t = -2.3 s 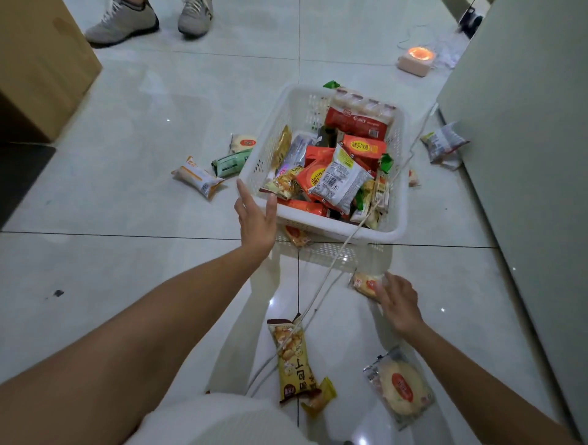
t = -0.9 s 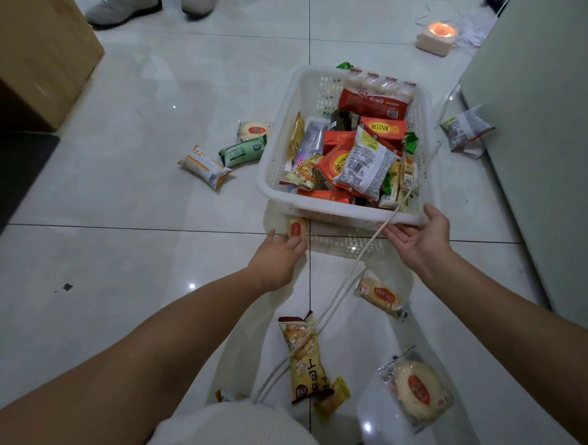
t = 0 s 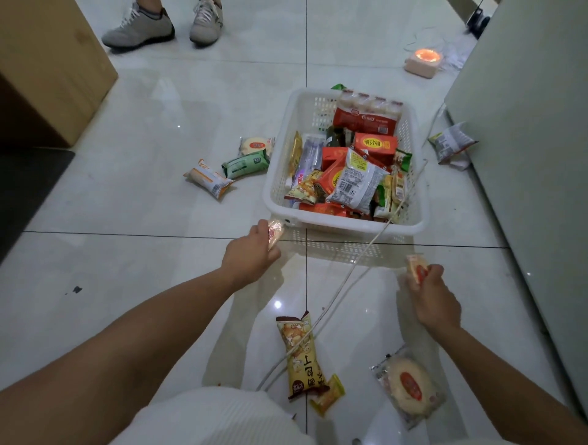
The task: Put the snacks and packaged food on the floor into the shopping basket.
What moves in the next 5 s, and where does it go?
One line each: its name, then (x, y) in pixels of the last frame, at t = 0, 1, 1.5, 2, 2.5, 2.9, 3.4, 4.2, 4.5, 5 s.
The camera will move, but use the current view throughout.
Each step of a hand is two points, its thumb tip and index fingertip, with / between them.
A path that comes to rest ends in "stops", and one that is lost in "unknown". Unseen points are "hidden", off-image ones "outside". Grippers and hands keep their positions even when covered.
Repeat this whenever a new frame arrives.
small oblong rice cracker packet: (275, 232) (301, 164) (301, 164) (301, 164) hidden hidden hidden hidden hidden hidden
small oblong rice cracker packet: (417, 272) (388, 208) (388, 208) (388, 208) (388, 208) (388, 208) (388, 208) (388, 208) hidden hidden
yellow and brown snack bag: (301, 355) (301, 355) (303, 362) (280, 276) (304, 175) (302, 168) stops
round rice cracker in clear wrapper: (409, 386) (409, 386) (402, 369) (402, 326) (403, 198) (371, 151) stops
small yellow snack packet: (327, 395) (327, 395) (327, 395) (327, 395) (327, 395) (327, 395) (320, 394) (357, 162) (366, 160) (366, 160)
left hand: (278, 244)/(266, 228) (293, 264)/(293, 226) (281, 346)/(317, 326) (269, 292)/(259, 278) (304, 190)/(286, 165) (315, 228)/(304, 188) (302, 248)/(297, 210) (299, 249)/(297, 210) (263, 287)/(267, 241) (239, 412)/(268, 356)
right hand: (410, 273)/(428, 277) (406, 289)/(428, 263) (381, 376)/(408, 353) (399, 311)/(419, 313) (405, 197)/(421, 195) (392, 235)/(413, 219) (326, 413)/(323, 389) (369, 171)/(395, 125) (351, 226)/(357, 188) (353, 223)/(357, 177)

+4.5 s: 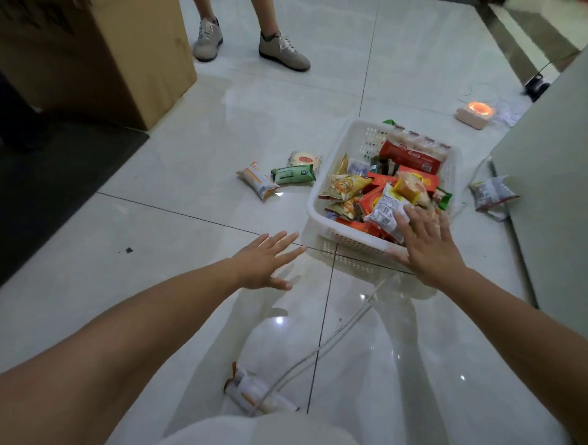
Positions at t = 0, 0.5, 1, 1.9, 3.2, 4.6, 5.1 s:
white and orange snack packet: (259, 395) (259, 395) (270, 420) (356, 187) (383, 166) stops
white and orange snack packet: (258, 181) (258, 181) (258, 181) (258, 181) (258, 181) (263, 186) (291, 121)
light green snack packet: (293, 174) (293, 174) (293, 174) (293, 174) (293, 174) (291, 187) (326, 105)
left hand: (292, 283)/(304, 243) (247, 392)/(282, 349) (237, 421)/(265, 392) (344, 209)/(333, 191) (267, 14)/outside (251, 181)/(266, 169) (279, 123)/(276, 117)
right hand: (386, 244)/(396, 213) (388, 243)/(398, 204) (390, 245)/(404, 212) (418, 225)/(441, 194) outside (296, 185)/(300, 171) (321, 109)/(338, 103)

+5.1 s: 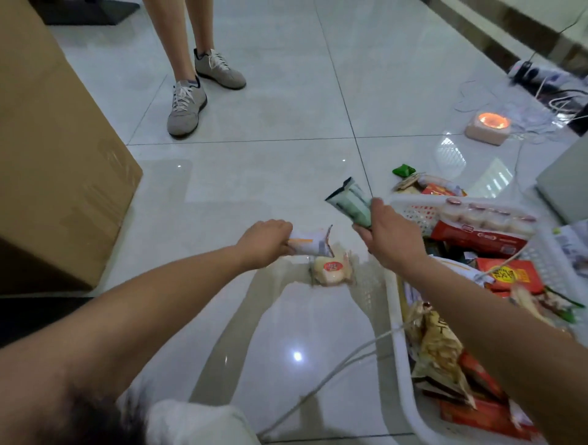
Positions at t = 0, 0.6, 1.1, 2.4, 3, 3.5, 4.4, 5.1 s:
white and orange snack packet: (310, 241) (431, 254) (410, 249) stops
light green snack packet: (352, 203) (462, 255) (442, 252) stops
round rice cracker in clear wrapper: (332, 268) (332, 268) (332, 268) (493, 237) (548, 316) stops
left hand: (293, 246)/(284, 237) (407, 242)/(425, 213) (333, 242)/(328, 197) (345, 230)/(338, 176) (407, 163)/(405, 90) unknown
right hand: (354, 221)/(372, 203) (475, 232)/(511, 210) (345, 212)/(362, 182) (464, 244)/(523, 234) outside unknown

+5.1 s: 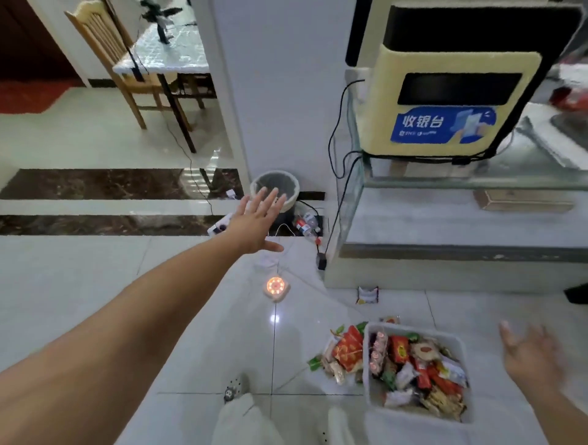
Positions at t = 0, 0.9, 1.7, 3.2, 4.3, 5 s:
red snack pouch with yellow pattern: (348, 348) (348, 348) (348, 348) (346, 347) (391, 378) (394, 379)
white and orange snack packet: (330, 347) (330, 347) (330, 347) (326, 349) (389, 347) (390, 341)
left hand: (285, 247)/(282, 193) (279, 257)/(323, 213) (272, 293)/(322, 273) (323, 341)/(335, 346) (380, 347)/(394, 330) (332, 348)/(347, 338)
right hand: (499, 322)/(527, 337) (378, 421)/outside (292, 392)/(331, 423) (342, 352)/(354, 363) (391, 379)/(404, 400) (329, 388)/(342, 372)

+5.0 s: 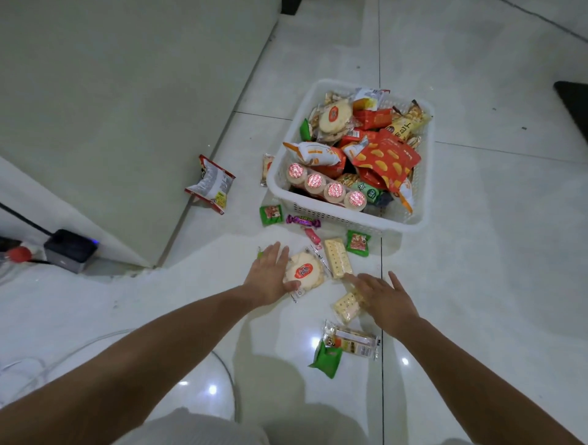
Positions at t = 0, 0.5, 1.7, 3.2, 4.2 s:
round rice cracker in clear wrapper: (304, 272) (304, 283) (321, 138) stops
rectangular biscuit in clear wrapper: (348, 306) (350, 302) (369, 143) stops
snack bar in clear printed wrapper: (351, 340) (351, 340) (351, 340) (353, 315) (349, 311)
left hand: (299, 280)/(285, 245) (301, 288)/(286, 276) (285, 294)/(271, 250) (340, 353)/(332, 293) (314, 262)/(305, 221)
right hand: (372, 307)/(347, 271) (354, 316)/(366, 296) (338, 352)/(350, 315) (351, 327)/(372, 307) (349, 325)/(368, 294)

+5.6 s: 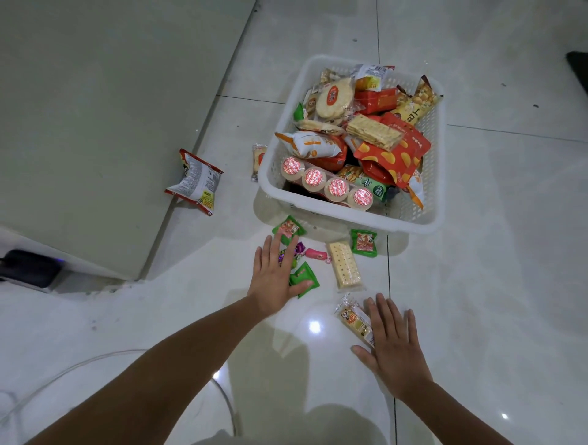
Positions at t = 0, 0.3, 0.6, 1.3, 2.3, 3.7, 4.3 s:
snack bar in clear printed wrapper: (355, 321) (355, 321) (355, 321) (355, 321) (362, 311) (426, 110) (426, 110)
bunch of green, purple and pink wrapped candies: (297, 254) (311, 253) (306, 268) (301, 287) (267, 270) (363, 141) (363, 141)
left hand: (316, 278)/(295, 236) (325, 277)/(324, 238) (315, 284)/(310, 261) (315, 313)/(310, 281) (278, 284)/(271, 265) (300, 202)/(318, 164) (315, 261)/(344, 261)
right hand: (356, 335)/(375, 307) (356, 335)/(374, 307) (356, 336)/(375, 307) (355, 335)/(373, 308) (367, 324)/(381, 321) (383, 261)/(416, 211) (385, 300)/(369, 247)

